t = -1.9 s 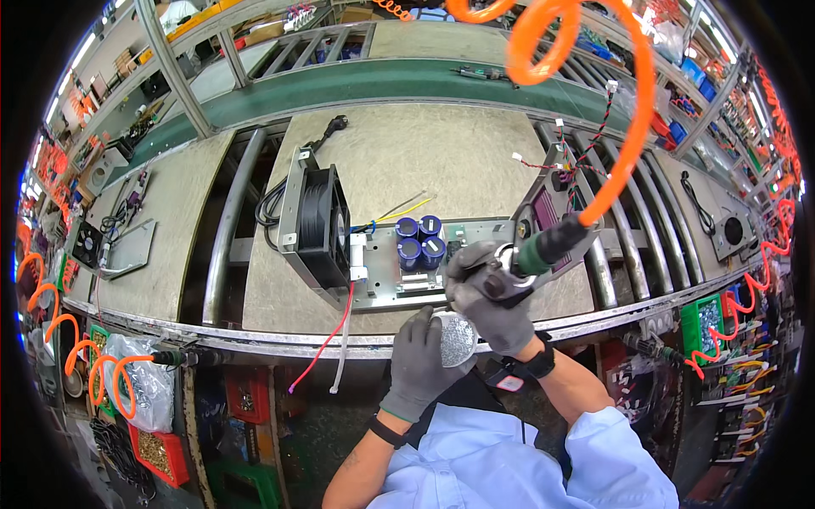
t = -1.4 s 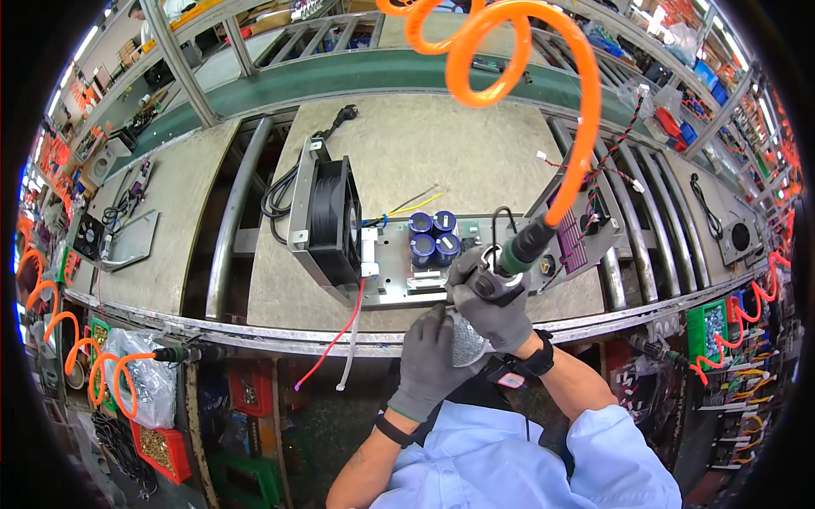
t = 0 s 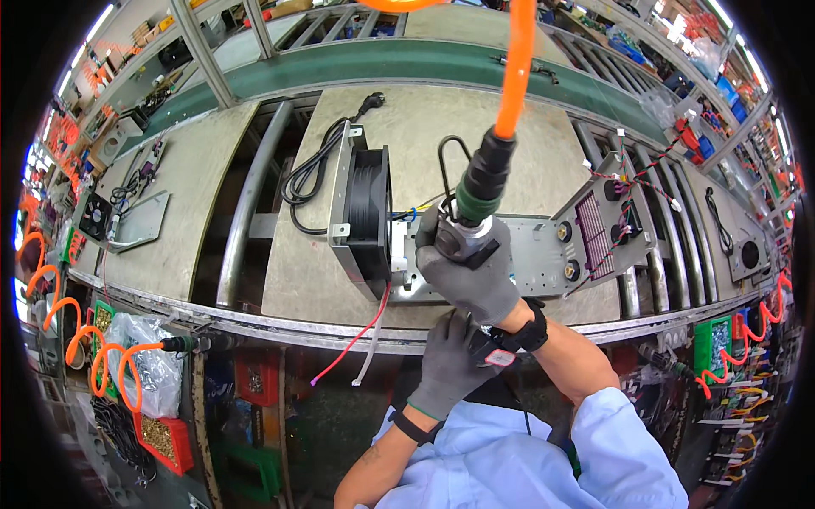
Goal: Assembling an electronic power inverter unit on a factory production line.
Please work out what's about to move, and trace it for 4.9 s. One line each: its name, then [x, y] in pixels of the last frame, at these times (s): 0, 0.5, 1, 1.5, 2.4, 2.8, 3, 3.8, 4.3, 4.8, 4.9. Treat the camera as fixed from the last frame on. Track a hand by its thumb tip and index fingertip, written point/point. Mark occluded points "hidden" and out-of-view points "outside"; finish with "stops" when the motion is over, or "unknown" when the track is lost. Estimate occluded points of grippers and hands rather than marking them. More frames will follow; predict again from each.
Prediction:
green and silver pneumatic screwdriver: [467, 223] [557, 263] [550, 275] [578, 249] [551, 153] [573, 174] [578, 219] [542, 280] [532, 140] [465, 136] [463, 141]
right hand: [418, 252]/[423, 225] [485, 283]/[493, 257] [486, 293]/[494, 271] [511, 271]/[524, 237] [517, 161]/[528, 153] [515, 185]/[526, 171] [501, 243]/[509, 222] [486, 294]/[496, 268] [458, 173]/[466, 149] [428, 161]/[434, 149] [427, 163]/[432, 148]

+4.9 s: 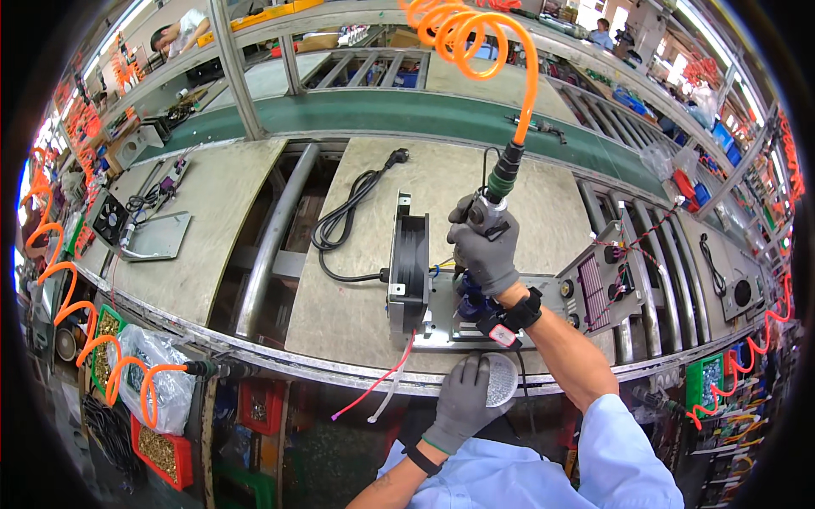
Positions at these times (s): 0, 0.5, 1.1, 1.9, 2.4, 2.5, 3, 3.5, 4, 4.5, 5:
green and silver pneumatic screwdriver: [488, 209] [482, 143] [526, 61] [520, 67] stops
small round dish of screws: [495, 379] [497, 380] [466, 373] [455, 386] outside outside [183, 501] outside hidden hidden hidden
left hand: [508, 398]/[486, 357] [508, 394]/[489, 357] [485, 402]/[458, 363] [472, 409]/[447, 379] [257, 489]/[221, 491] [223, 497]/[200, 502] [187, 488]/[165, 488] [300, 371]/[299, 358] [205, 232]/[218, 231] [400, 242]/[407, 246] [422, 270]/[419, 273]
right hand: [455, 227]/[460, 214] [445, 163]/[450, 155] [508, 64]/[510, 68] [439, 199]/[439, 198] [443, 248]/[438, 236] [447, 246]/[445, 232] [458, 255]/[456, 253] [449, 259]/[440, 257] [451, 262]/[447, 262] [449, 266]/[439, 265] [441, 253]/[438, 244]

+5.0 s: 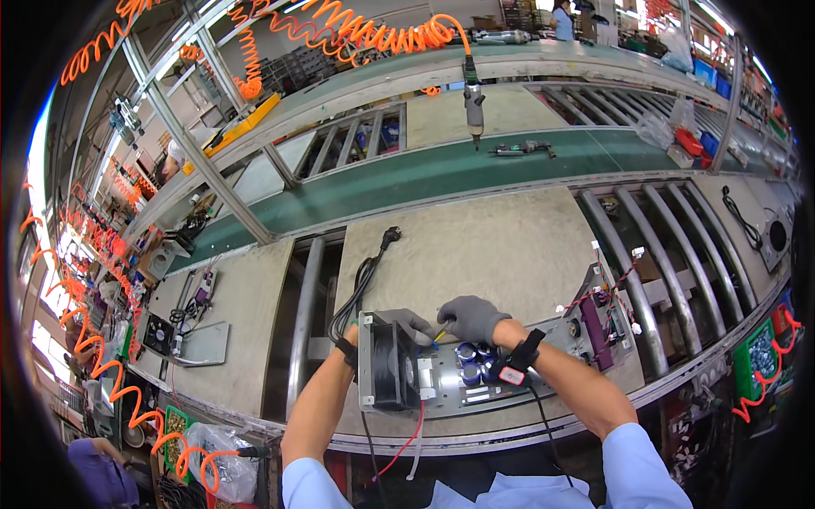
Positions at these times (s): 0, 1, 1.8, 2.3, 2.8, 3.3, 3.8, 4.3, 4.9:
left hand: [429, 345]/[431, 344] [427, 341]/[432, 340] [428, 334]/[427, 338] [428, 333]/[425, 337] [424, 332]/[420, 339] [420, 329]/[421, 325] [421, 331]/[422, 336] [422, 332]/[423, 336] [409, 327]/[418, 325]
right hand: [445, 324]/[440, 315] [441, 341]/[445, 337] [451, 327]/[445, 325] [449, 328]/[443, 326] [444, 325]/[438, 324] [434, 328]/[433, 321] [430, 339]/[429, 327] [431, 337]/[436, 331] [429, 332]/[430, 326]

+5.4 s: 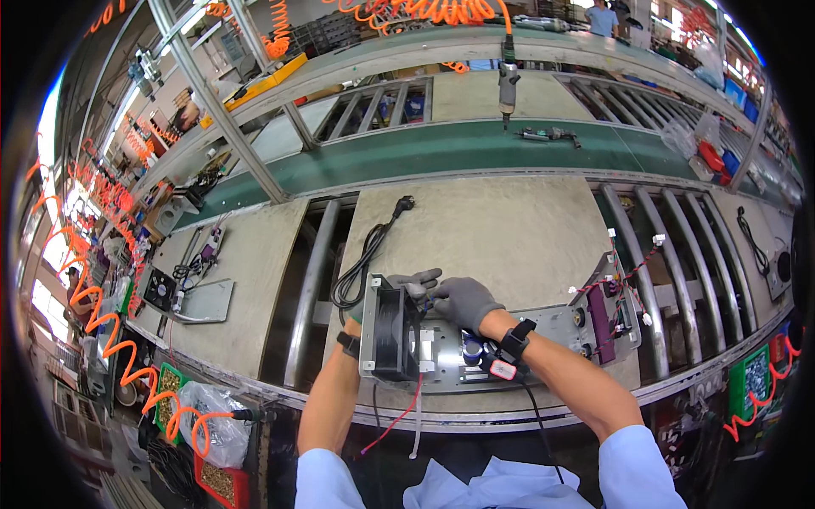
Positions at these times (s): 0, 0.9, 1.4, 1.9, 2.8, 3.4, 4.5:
thin yellow-green wire: hidden [417, 295] [409, 268] [424, 279] [487, 336] stops
thin brown wire: hidden hidden [438, 299] [452, 317] [481, 353] [488, 360] [489, 353]
left hand: [418, 292]/[435, 282] [412, 282]/[413, 294] [388, 283]/[413, 288] [377, 293]/[400, 291] [390, 335]/[396, 321] [494, 378]/[498, 378] [494, 366]/[495, 372]
right hand: [436, 304]/[431, 295] [438, 302]/[434, 299] [450, 292]/[444, 289] [426, 277]/[440, 274] [494, 386]/[495, 385] [499, 388]/[499, 400] [506, 388]/[514, 385]

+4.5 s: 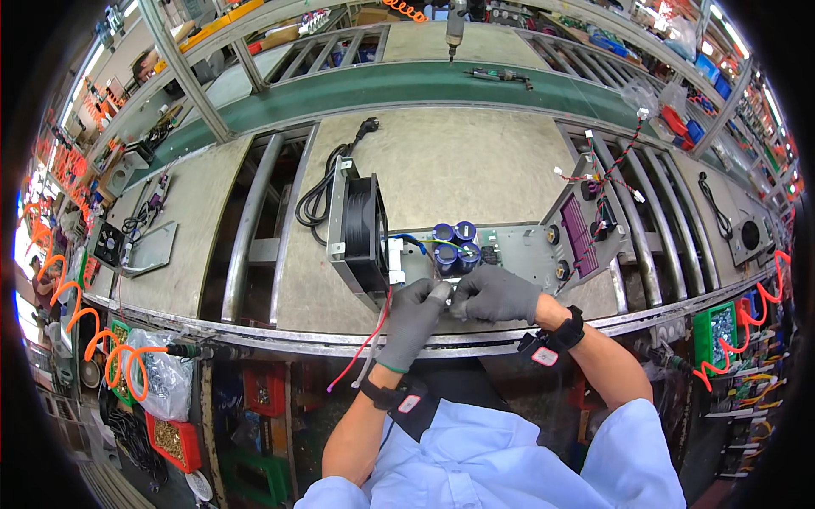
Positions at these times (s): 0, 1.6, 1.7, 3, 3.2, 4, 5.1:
thin yellow-green wire: [442, 242] [442, 242] [442, 242] [442, 242] [442, 242] [442, 242] [395, 216]
thin brown wire: [437, 270] hidden hidden [465, 257] [463, 258] hidden hidden
left hand: [443, 283]/[445, 291] [442, 318]/[439, 297] [442, 318]/[439, 297] [438, 312]/[434, 298] [439, 311]/[435, 294] [439, 309]/[432, 294] [395, 281]/[397, 256]
right hand: [457, 308]/[465, 307] [473, 277]/[479, 277] [473, 277]/[479, 278] [472, 280]/[479, 283] [470, 280]/[477, 280] [467, 280]/[474, 282] [414, 211]/[419, 209]

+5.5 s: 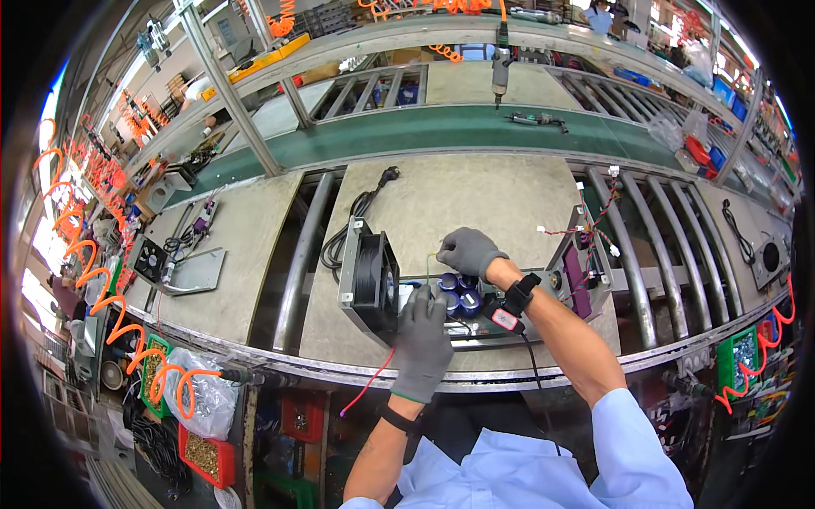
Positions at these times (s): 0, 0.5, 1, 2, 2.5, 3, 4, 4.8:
thin yellow-green wire: [429, 258] [439, 275] [439, 264] [439, 283] stops
white sleeved wire: hidden hidden hidden [408, 361] [396, 366] [442, 362] [453, 295] [456, 306]
red wire with purple terminal: [371, 380] [371, 380] [371, 380] [432, 381] [414, 381] [404, 373] stops
left hand: [438, 324]/[439, 293] [442, 334]/[436, 304] [444, 330]/[436, 303] [432, 395]/[430, 390] [416, 403]/[412, 394] [465, 384]/[466, 367] [441, 327]/[437, 306] [440, 319]/[438, 300]
right hand: [440, 255]/[444, 256] [445, 267]/[455, 256] [447, 257]/[459, 253] [585, 494]/[577, 473] [464, 385]/[457, 377] [470, 434]/[478, 434] [491, 326]/[484, 317] [493, 345]/[483, 328]

